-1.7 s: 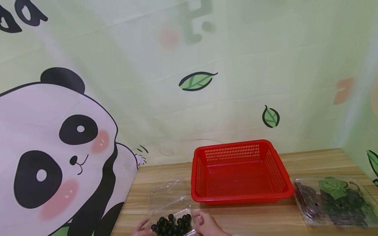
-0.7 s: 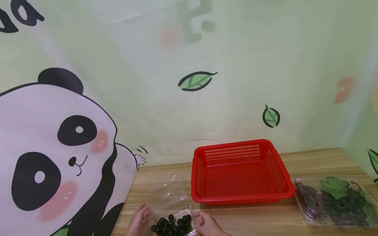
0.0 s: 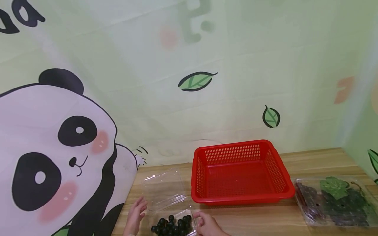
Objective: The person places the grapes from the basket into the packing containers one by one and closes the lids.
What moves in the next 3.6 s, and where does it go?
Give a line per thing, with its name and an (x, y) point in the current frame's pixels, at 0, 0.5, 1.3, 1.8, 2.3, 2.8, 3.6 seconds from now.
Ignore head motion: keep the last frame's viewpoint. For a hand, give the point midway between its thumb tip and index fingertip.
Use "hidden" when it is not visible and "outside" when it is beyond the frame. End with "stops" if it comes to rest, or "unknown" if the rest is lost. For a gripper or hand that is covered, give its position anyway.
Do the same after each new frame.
left hand: (146, 191) (142, 188) (141, 191) (142, 193) (144, 200) (148, 208) (150, 216)

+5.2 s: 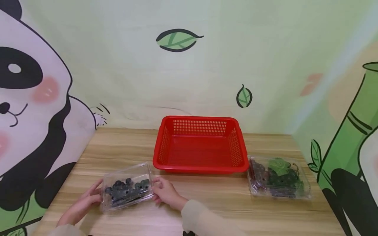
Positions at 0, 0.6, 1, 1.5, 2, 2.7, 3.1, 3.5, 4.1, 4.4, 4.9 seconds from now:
left hand: (108, 182) (108, 187) (110, 187) (109, 190) stops

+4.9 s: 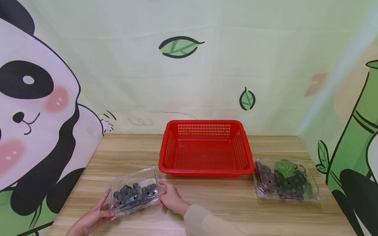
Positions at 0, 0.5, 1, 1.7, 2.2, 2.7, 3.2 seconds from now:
right hand: (158, 182) (158, 182) (159, 182) (159, 183) (158, 183) (155, 190) unknown

